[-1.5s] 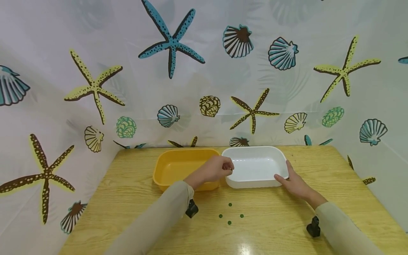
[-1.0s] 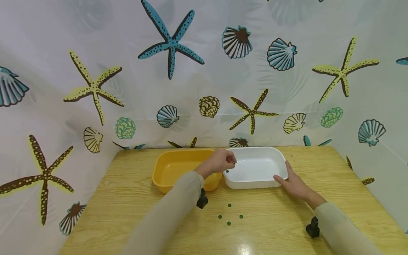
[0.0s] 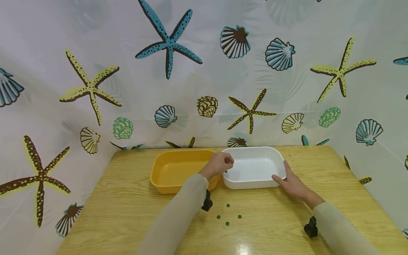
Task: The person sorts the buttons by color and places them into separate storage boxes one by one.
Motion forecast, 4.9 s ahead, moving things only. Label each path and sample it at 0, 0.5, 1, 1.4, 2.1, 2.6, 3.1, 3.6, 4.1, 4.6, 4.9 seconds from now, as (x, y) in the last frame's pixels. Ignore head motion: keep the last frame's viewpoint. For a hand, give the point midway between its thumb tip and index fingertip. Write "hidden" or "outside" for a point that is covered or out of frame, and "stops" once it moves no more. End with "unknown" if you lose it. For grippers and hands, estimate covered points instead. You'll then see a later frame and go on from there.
small green button: (232, 164) (232, 163) (232, 163) (231, 172) stops
left hand: (220, 161) (220, 161) (220, 160) (219, 160) (214, 197) (208, 206) (207, 209) (206, 208) (206, 208) (206, 207) (208, 202)

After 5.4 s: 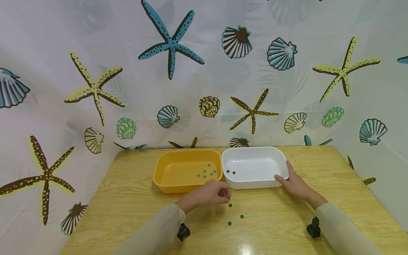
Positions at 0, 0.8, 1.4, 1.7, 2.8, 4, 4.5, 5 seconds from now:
small green button: (229, 199) (232, 172) (228, 163) (229, 162) (242, 166) hidden (239, 173) (239, 173)
left hand: (216, 192) (219, 170) (216, 161) (217, 160) (229, 162) (228, 164) (223, 183) (220, 205)

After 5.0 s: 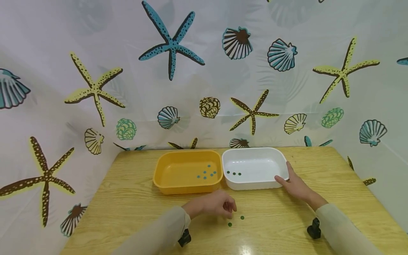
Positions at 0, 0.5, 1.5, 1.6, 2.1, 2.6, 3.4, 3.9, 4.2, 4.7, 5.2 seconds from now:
small green button: (229, 225) (229, 225) (231, 223) (231, 223) (234, 209) (236, 189) (241, 170) (243, 167) (241, 167) (239, 162) (237, 159)
left hand: (220, 206) (218, 215) (217, 213) (217, 213) (220, 202) (223, 183) (227, 167) (229, 165) (228, 164) (226, 159) (225, 156)

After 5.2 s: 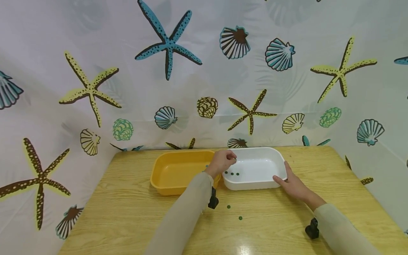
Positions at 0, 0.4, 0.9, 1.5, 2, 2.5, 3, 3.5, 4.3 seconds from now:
small green button: (235, 159) (234, 169) stops
left hand: (223, 156) (222, 155) (221, 162) (220, 180) (217, 195) (215, 198) stops

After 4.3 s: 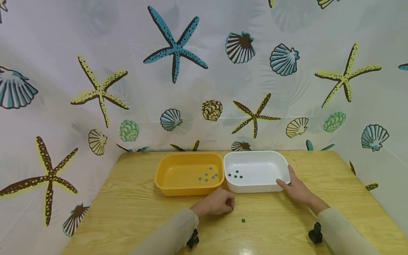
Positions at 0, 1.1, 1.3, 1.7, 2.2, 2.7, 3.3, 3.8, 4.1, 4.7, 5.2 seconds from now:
small green button: (233, 208) (244, 188) (247, 180) (252, 174) (252, 170) (252, 169) (252, 174) (250, 180) stops
left hand: (219, 200) (230, 183) (233, 177) (237, 170) (238, 166) (238, 166) (238, 164) (234, 167) (233, 175) (231, 199) (230, 209)

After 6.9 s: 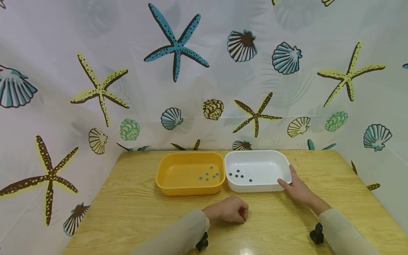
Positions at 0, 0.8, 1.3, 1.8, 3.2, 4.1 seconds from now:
small green button: (245, 220) (251, 204) (250, 182) (241, 170) (248, 166) (248, 174)
left hand: (229, 211) (235, 198) (234, 178) (228, 167) (234, 164) (231, 161)

